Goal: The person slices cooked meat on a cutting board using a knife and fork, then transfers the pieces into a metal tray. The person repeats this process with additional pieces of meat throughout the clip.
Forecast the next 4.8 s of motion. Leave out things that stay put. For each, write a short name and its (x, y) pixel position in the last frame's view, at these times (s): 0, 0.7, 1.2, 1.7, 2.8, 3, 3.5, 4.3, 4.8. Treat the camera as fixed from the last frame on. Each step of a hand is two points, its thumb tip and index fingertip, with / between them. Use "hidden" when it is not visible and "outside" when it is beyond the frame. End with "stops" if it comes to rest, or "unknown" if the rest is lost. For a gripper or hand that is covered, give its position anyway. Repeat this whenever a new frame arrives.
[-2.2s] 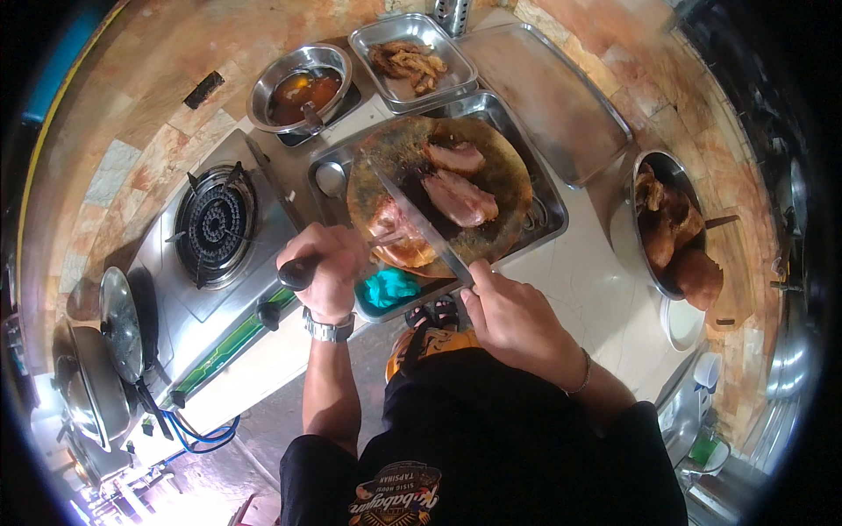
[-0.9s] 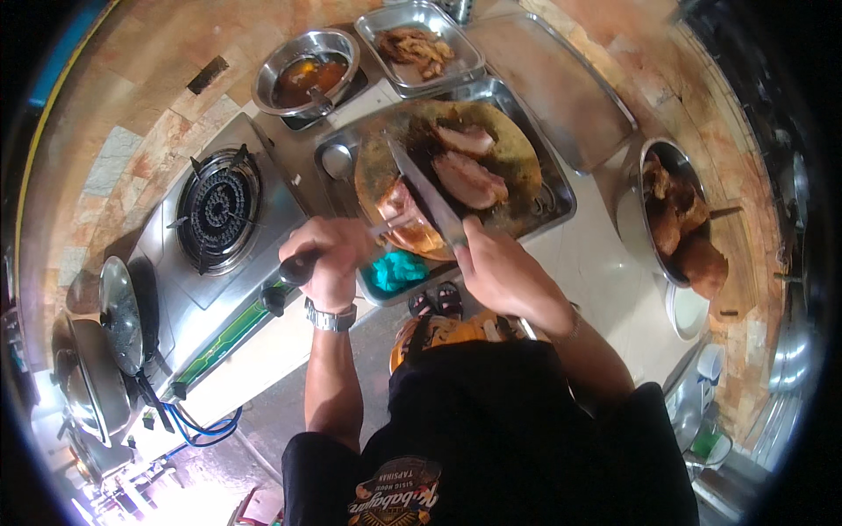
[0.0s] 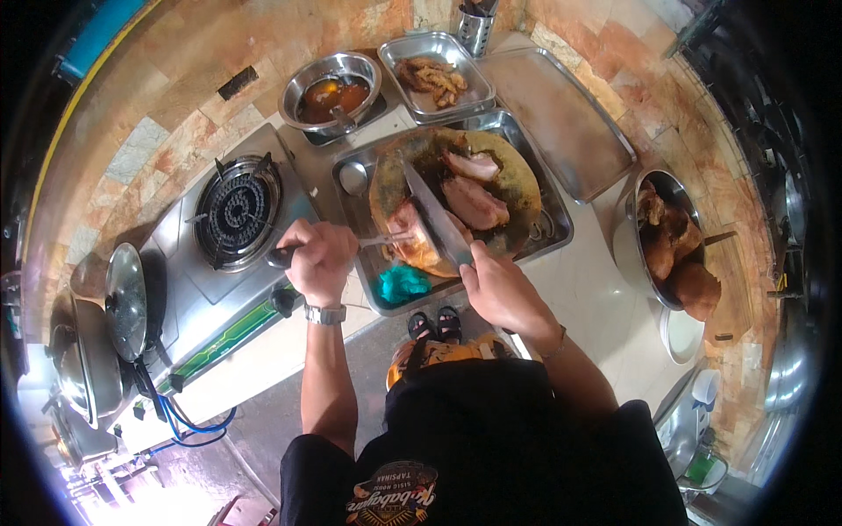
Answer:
large kitchen knife: (439, 221) (439, 189) (439, 201) (445, 209) (437, 231) (440, 233) (418, 207) (428, 214) (435, 221)
black-handled carving fork: (355, 243) (361, 248) (362, 251) (359, 251) (390, 240) (388, 263) (394, 223) (388, 219) (375, 229)
cooked pork slab and its slices: (413, 237) (414, 238) (412, 240) (412, 242) (430, 230) (444, 223) (435, 218) (424, 235) (417, 236)
left hand: (320, 241)/(316, 254) (328, 251)/(325, 262) (327, 251)/(322, 261) (326, 253)/(322, 262) (387, 251)/(372, 258) (389, 310)/(367, 306) (391, 232)/(380, 233) (400, 217)/(384, 222) (375, 231)/(367, 237)
right hand: (465, 264)/(474, 254) (466, 255)/(475, 238) (467, 248)/(477, 236) (471, 254)/(482, 245) (469, 298)/(476, 284) (464, 308)/(470, 284) (442, 271)/(450, 261) (452, 260)/(463, 254) (459, 277)/(469, 265)

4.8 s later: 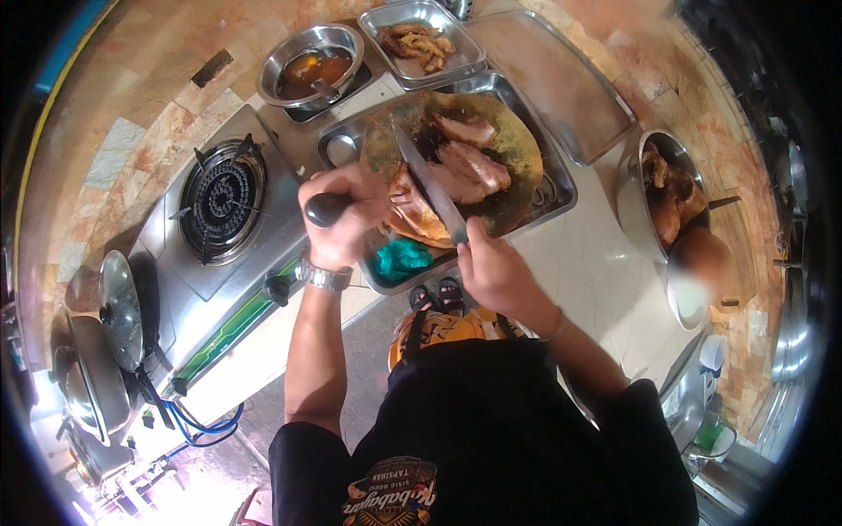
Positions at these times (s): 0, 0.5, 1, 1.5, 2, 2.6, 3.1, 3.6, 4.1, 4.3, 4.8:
large kitchen knife: (433, 189) (430, 144) (444, 193) (436, 190) (434, 180) (434, 184) (419, 192) (404, 186) (393, 170) (419, 199) (411, 186)
black-handled carving fork: (368, 203) (368, 202) (349, 209) (340, 212) (346, 219) (349, 234) (368, 221) (371, 216) (364, 215) stops
cooked pork slab and its slices: (416, 206) (417, 207) (413, 210) (404, 217) (404, 220) (401, 220) (408, 217) (407, 218) (399, 215) (409, 219) (398, 217)
left hand: (369, 204)/(360, 212) (374, 210)/(358, 216) (320, 209)/(315, 219) (324, 208)/(317, 217) (328, 222)/(318, 232) (340, 239)/(328, 251) (370, 221)/(357, 233) (373, 223)/(365, 229) stops
right hand: (462, 248)/(473, 235) (466, 225)/(477, 209) (473, 237)/(484, 230) (464, 228)/(474, 219) (465, 228)/(476, 217) (463, 231)/(474, 216) (466, 250)/(476, 235) (442, 231)/(453, 221) (430, 213)/(438, 199) (452, 235)/(459, 224) (444, 247)/(455, 233)

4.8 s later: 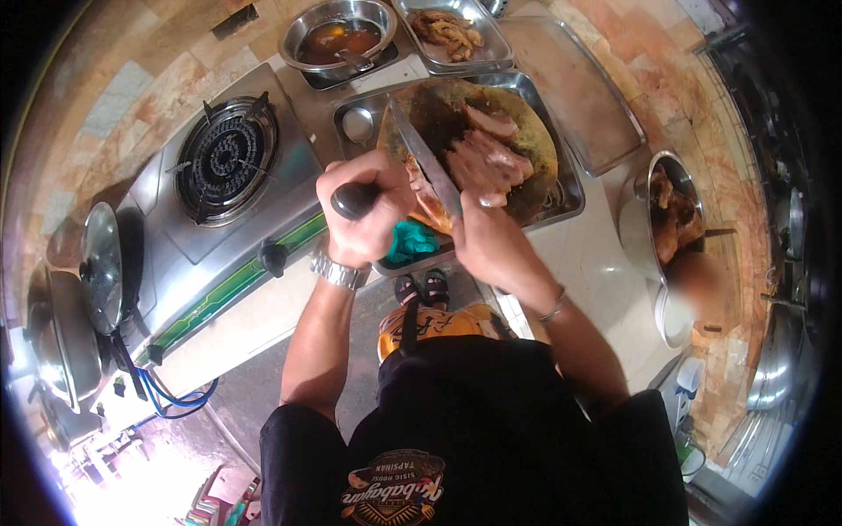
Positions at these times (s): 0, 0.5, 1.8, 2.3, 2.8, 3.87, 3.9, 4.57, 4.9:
large kitchen knife: (430, 168) (427, 167) (440, 141) (453, 152) (454, 160) (428, 190) (428, 190) (408, 167) (428, 187)
black-handled carving fork: (388, 191) (376, 187) (355, 195) (354, 200) (353, 210) (384, 203) (383, 203) (384, 179) (383, 176)
left hand: (401, 195)/(393, 199) (381, 187)/(375, 192) (316, 191)/(310, 202) (321, 201)/(313, 213) (329, 215)/(320, 228) (394, 207)/(377, 213) (393, 206)/(376, 213) (401, 184)/(388, 185) (398, 172)/(393, 176)
right hand: (457, 235)/(468, 221) (456, 222)/(467, 215) (469, 209)/(481, 198) (482, 199)/(492, 193) (478, 208)/(488, 196) (466, 243)/(479, 233) (467, 242)/(480, 234) (441, 210)/(443, 179) (446, 215)/(456, 204)

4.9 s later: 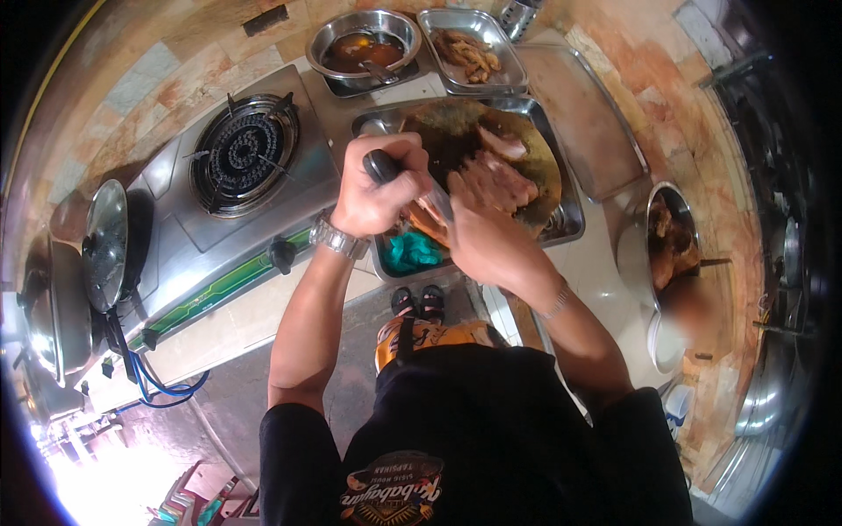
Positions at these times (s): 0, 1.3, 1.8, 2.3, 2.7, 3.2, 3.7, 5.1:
large kitchen knife: (439, 200) (453, 180) (434, 141) (454, 192) (437, 181) (509, 176) (686, 246) (521, 243)
black-handled carving fork: (403, 183) (337, 199) (361, 197) (352, 198) (357, 193) (347, 192) (727, 239) (403, 247)
cooked pork slab and its slices: (429, 217) (425, 202) (432, 195) (428, 200) (423, 197) (445, 182) stops
left hand: (418, 181)/(412, 185) (295, 202)/(291, 210) (359, 200)/(339, 205) (333, 197)/(321, 205) (343, 190)/(328, 201) (298, 200)/(295, 212) (728, 243)/(715, 233) (391, 262)/(410, 238)
right hand: (455, 227)/(465, 218) (477, 223)/(478, 224) (468, 216)/(481, 199) (481, 235)/(486, 233) (469, 215)/(475, 210) (525, 247)/(529, 250) (654, 296)/(657, 298) (514, 301)/(525, 274)

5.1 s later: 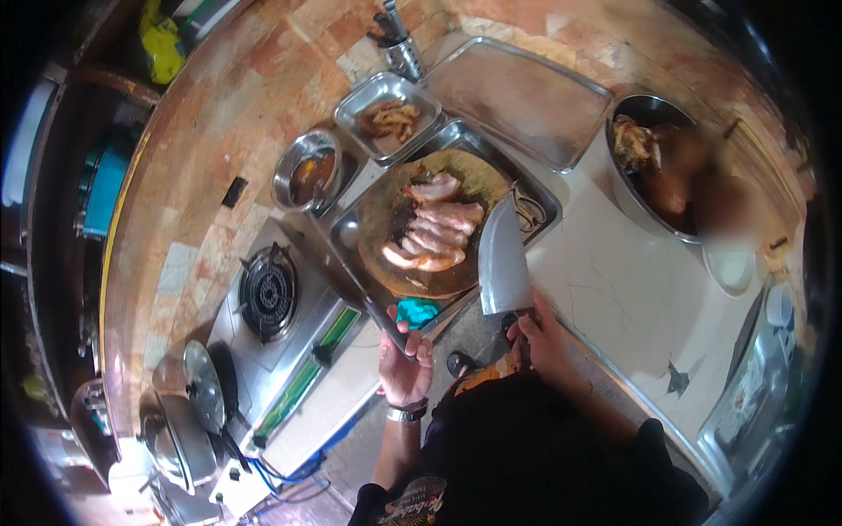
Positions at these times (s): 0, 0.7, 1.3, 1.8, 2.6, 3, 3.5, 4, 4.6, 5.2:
large kitchen knife: (504, 260) (446, 267) (483, 249) (547, 129) (510, 222) (466, 234) (523, 140) (548, 129) (609, 237) (624, 264)
black-handled carving fork: (385, 321) (417, 249) (454, 221) (515, 112) (400, 187) (416, 228) (483, 114) (483, 106) (696, 161) (711, 110)
cooked pork slab and its slices: (432, 238) (444, 224) (473, 205) (547, 101) (545, 111) stops
small pork end piece: (433, 188) (433, 188) (433, 188) (433, 188) (433, 188) (432, 194) (510, 102) stops
reddish-brown pork knuckle: (724, 205) (724, 205) (724, 205) (724, 205) (724, 205) (724, 205) (724, 205) (724, 205) (727, 209) (720, 184)
left hand: (379, 336)/(390, 310) (412, 291)/(404, 255) (442, 270)/(442, 233) (513, 130)/(522, 103) (402, 220)/(397, 191) (412, 266)/(407, 238) (465, 143)/(474, 116) (463, 126)/(470, 108) (680, 149)/(685, 143) (701, 105)/(704, 99)
right hand: (520, 316)/(525, 284) (453, 302)/(467, 274) (499, 290)/(509, 257) (554, 152)/(561, 140) (554, 264)/(549, 233) (504, 259)/(494, 232) (543, 171)/(542, 151) (551, 162)/(554, 140) (615, 305)/(625, 264) (632, 334)/(640, 288)

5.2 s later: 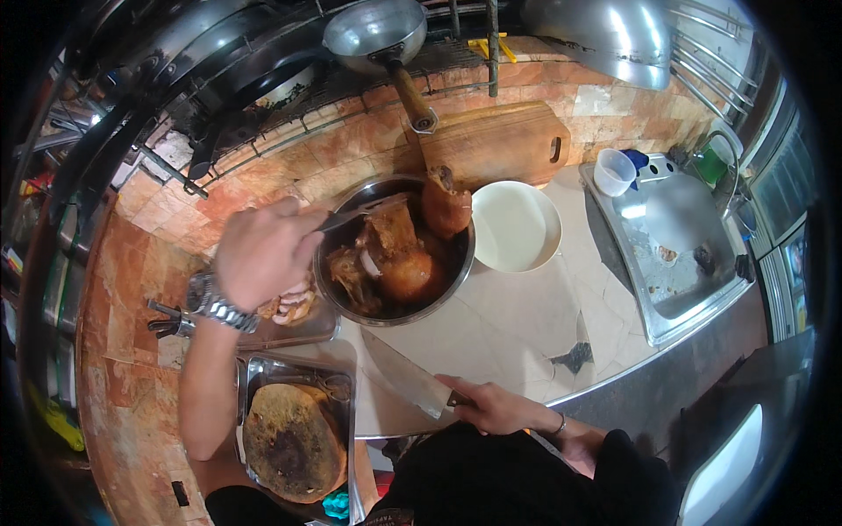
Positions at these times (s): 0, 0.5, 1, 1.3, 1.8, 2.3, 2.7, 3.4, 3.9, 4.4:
large kitchen knife: (408, 377) (418, 371) (419, 371) (429, 374) (486, 349) (325, 363) (249, 446) (282, 439) (319, 465) (314, 455)
black-handled carving fork: (331, 221) (327, 229) (369, 272) (356, 302) (321, 309) (263, 455) (309, 480) outside outside (265, 524)
round browned pork hock: (409, 275) (409, 275) (409, 275) (403, 277) (349, 227) (231, 388) (279, 447) (284, 478) (287, 484) (274, 493)
left hand: (315, 238)/(321, 219) (298, 241)/(307, 222) (376, 283)/(367, 281) (350, 316)/(330, 313) (312, 324)/(323, 339) (271, 471)/(280, 470) (324, 498)/(312, 502) outside outside (234, 523)/outside
right hand: (464, 411)/(441, 374) (470, 410)/(451, 374) (466, 410)/(451, 376) (480, 416)/(463, 379) (557, 405)/(538, 356) (401, 402)/(373, 362) (310, 460)/(270, 437) (349, 459)/(313, 443) (392, 475)/(354, 468) (376, 467)/(347, 451)

